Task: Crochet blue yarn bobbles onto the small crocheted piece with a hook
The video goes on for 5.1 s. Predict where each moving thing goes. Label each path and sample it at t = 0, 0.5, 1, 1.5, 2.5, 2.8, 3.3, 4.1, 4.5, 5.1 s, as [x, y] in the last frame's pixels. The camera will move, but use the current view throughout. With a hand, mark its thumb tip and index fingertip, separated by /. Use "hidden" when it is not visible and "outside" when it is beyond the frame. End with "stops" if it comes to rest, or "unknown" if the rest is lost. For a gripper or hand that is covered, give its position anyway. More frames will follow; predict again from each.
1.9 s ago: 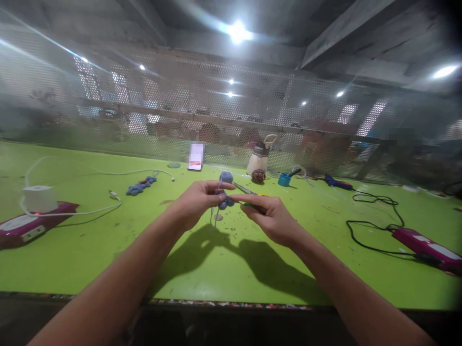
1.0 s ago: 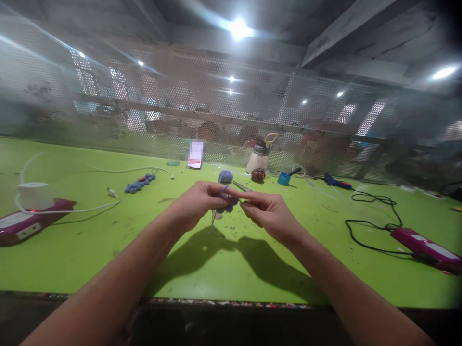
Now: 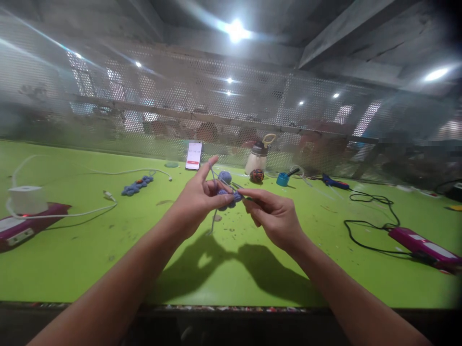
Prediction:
green-handled crochet hook: [250, 200] [252, 198] [256, 196] [256, 201] [251, 204] [250, 203] [248, 204] [251, 200] [260, 202] [263, 203]
left hand: [239, 197]/[217, 159] [239, 196]/[215, 153] [221, 184]/[218, 170] [188, 160]/[193, 181] [238, 204]/[238, 174] [239, 204]/[236, 179] [237, 203]/[234, 178] [238, 198]/[234, 174] [237, 200]/[234, 169] [233, 198]/[233, 171]
right hand: [245, 204]/[236, 193] [246, 203]/[237, 192] [254, 203]/[246, 191] [251, 208]/[243, 197] [245, 211]/[233, 202] [242, 208]/[231, 197] [239, 208]/[230, 198] [243, 203]/[238, 190] [249, 204]/[241, 192] [253, 202]/[243, 196]

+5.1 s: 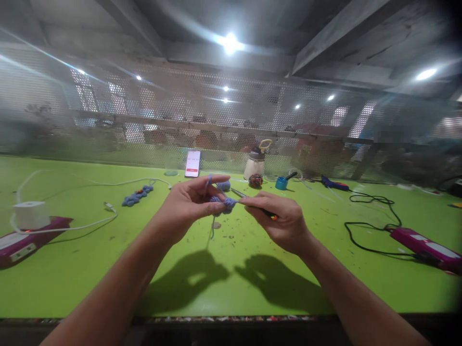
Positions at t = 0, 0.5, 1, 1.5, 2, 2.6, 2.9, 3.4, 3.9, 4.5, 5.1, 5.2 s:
small blue crocheted piece: [224, 205] [224, 206] [228, 208] [230, 211] [230, 207] [229, 208] [229, 207] [229, 205] [227, 211] [227, 211] [227, 214] [227, 208]
green-handled crochet hook: [258, 210] [257, 210] [250, 212] [249, 210] [250, 206] [249, 207] [249, 208] [249, 207] [247, 212] [248, 213] [247, 217] [250, 222]
left hand: [229, 206]/[229, 179] [229, 207]/[231, 184] [233, 208]/[234, 191] [234, 213]/[236, 189] [228, 211]/[233, 190] [233, 209]/[235, 189] [232, 210]/[234, 188] [226, 207]/[233, 189] [236, 206]/[234, 191] [234, 212]/[235, 189] [234, 215]/[242, 198] [235, 212]/[244, 197]
right hand: [249, 209]/[239, 204] [247, 212]/[239, 206] [242, 209]/[237, 203] [242, 211]/[229, 198] [243, 210]/[231, 197] [242, 210]/[231, 197] [242, 209]/[234, 196] [242, 210]/[232, 197] [238, 213]/[227, 200] [239, 214]/[228, 202] stops

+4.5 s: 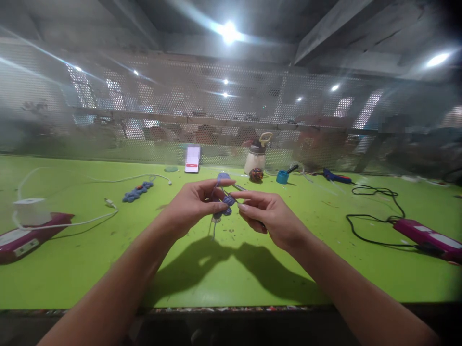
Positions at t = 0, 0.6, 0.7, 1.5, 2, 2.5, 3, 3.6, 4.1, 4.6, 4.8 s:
small blue crocheted piece: [226, 205] [226, 207] [226, 202] [231, 203] [233, 202] [230, 209] [234, 202] [228, 204] [226, 211] [225, 216] [225, 217]
green-handled crochet hook: [247, 207] [247, 210] [250, 215] [248, 205] [248, 205] [246, 209] [251, 202] [249, 200] [250, 204] [255, 212] [251, 212]
left hand: [233, 206]/[234, 183] [233, 209]/[241, 191] [234, 206]/[243, 191] [235, 205]/[237, 179] [236, 203]/[237, 176] [237, 211]/[239, 179] [236, 199]/[235, 177] [228, 200]/[234, 183] [229, 207]/[237, 194] [230, 208]/[238, 200] [231, 209]/[239, 202]
right hand: [238, 208]/[227, 196] [236, 208]/[229, 200] [236, 207]/[230, 197] [240, 203]/[233, 191] [240, 202]/[233, 189] [234, 207]/[228, 194] [241, 199]/[236, 183] [244, 205]/[232, 192] [247, 210]/[232, 202] [250, 213]/[231, 211] [250, 213]/[230, 212]

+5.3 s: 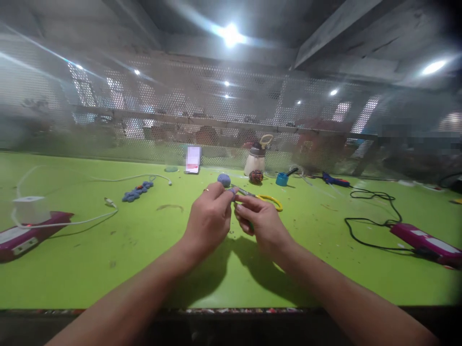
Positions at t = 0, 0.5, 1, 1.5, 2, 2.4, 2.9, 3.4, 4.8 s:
small blue crocheted piece: [232, 197] [225, 202] [218, 205] [224, 203] [225, 202] [225, 205] [228, 202] [227, 204] [224, 205]
green-handled crochet hook: [245, 217] [249, 207] [247, 210] [243, 206] [243, 207] [246, 218] [246, 203] [247, 204] [254, 203]
left hand: [232, 199]/[239, 196] [233, 198]/[231, 186] [221, 204]/[222, 199] [229, 202]/[233, 185] [234, 200]/[231, 181] [233, 205]/[239, 186] [235, 198]/[232, 177] [234, 202]/[234, 180] [231, 199]/[235, 184]
right hand: [234, 205]/[229, 197] [240, 206]/[227, 196] [240, 212]/[223, 204] [236, 208]/[228, 194] [236, 209]/[228, 196] [233, 210]/[230, 204] [238, 204]/[236, 196] [239, 208]/[233, 198] [245, 208]/[239, 204]

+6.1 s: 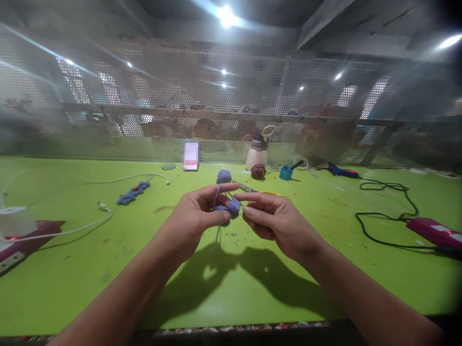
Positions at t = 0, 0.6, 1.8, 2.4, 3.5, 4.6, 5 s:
green-handled crochet hook: [250, 210] [246, 211] [252, 220] stops
left hand: [237, 215]/[239, 187] [233, 216]/[236, 190] [233, 214]/[233, 193] [231, 215]/[234, 195] [231, 214]/[234, 196] [232, 213]/[233, 194] [233, 213]/[233, 191]
right hand: [242, 210]/[231, 198] [239, 212]/[226, 203] [237, 213]/[240, 207] [236, 213]/[238, 208] [236, 213]/[240, 212] [237, 212]/[233, 206] [238, 213]/[228, 200]

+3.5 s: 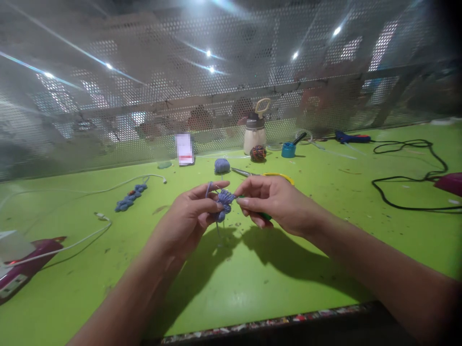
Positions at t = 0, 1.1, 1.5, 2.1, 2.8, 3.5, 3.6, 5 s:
small blue crocheted piece: [224, 204] [223, 202] [223, 200] [222, 202] [225, 198] [219, 201] [218, 202] [214, 225]
green-handled crochet hook: [254, 209] [252, 206] [253, 205] [253, 205] [247, 207] [250, 189] [249, 189] [271, 199]
left hand: [228, 205]/[230, 184] [228, 204]/[228, 182] [230, 203]/[228, 179] [230, 191]/[227, 177] [231, 187]/[225, 167] [224, 191]/[219, 173] [225, 192]/[220, 176] [219, 212]/[226, 204]
right hand: [234, 203]/[238, 201] [234, 202]/[229, 195] [235, 202]/[223, 189] [236, 204]/[226, 194] [232, 197]/[232, 187] [241, 198]/[233, 181] [246, 198]/[235, 181] [263, 202]/[252, 208]

